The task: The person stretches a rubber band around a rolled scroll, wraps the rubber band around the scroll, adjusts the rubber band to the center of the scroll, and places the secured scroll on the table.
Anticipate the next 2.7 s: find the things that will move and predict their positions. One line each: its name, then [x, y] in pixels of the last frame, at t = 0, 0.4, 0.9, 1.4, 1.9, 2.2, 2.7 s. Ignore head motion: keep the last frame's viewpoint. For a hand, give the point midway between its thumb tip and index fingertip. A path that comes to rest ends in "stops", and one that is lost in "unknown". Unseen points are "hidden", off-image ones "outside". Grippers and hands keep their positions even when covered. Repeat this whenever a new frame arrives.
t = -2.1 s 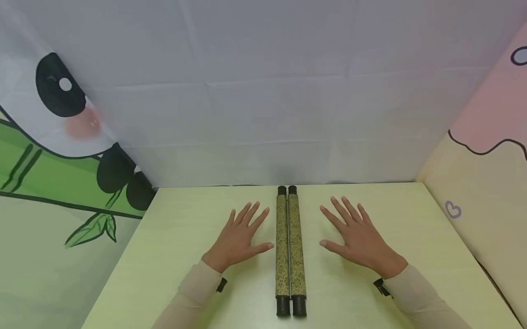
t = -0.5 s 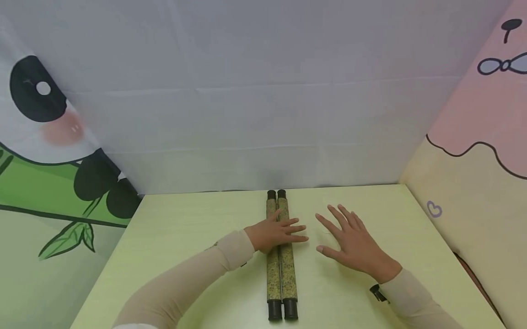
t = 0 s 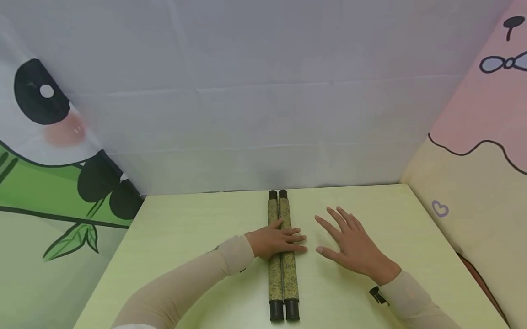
green patterned scroll with black ends: [281, 250] [281, 251] [281, 250] [277, 250] [262, 250] [262, 242] [265, 234]
left hand: [282, 247] [281, 251] [277, 248] [270, 246] [257, 249] [258, 243] [261, 236]

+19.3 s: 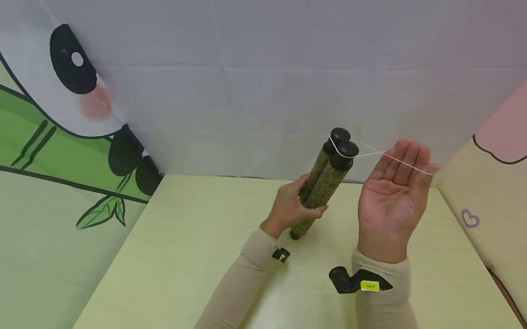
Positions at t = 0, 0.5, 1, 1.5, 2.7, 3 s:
green patterned scroll with black ends: [320, 188] [323, 181] [322, 172] [324, 168] stops
white rubber band: [380, 154] [382, 146] [363, 148] [360, 146] [376, 142] [372, 143]
left hand: [314, 191] [317, 184] [317, 175] [321, 171] stops
right hand: [421, 155] [423, 143] [379, 122] [341, 121] [353, 128] [349, 126]

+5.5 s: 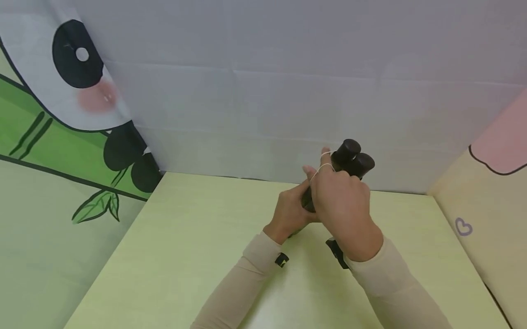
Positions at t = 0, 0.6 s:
white rubber band: [323, 165] [303, 182]
left hand: [317, 197] [300, 213]
right hand: [308, 162] [284, 203]

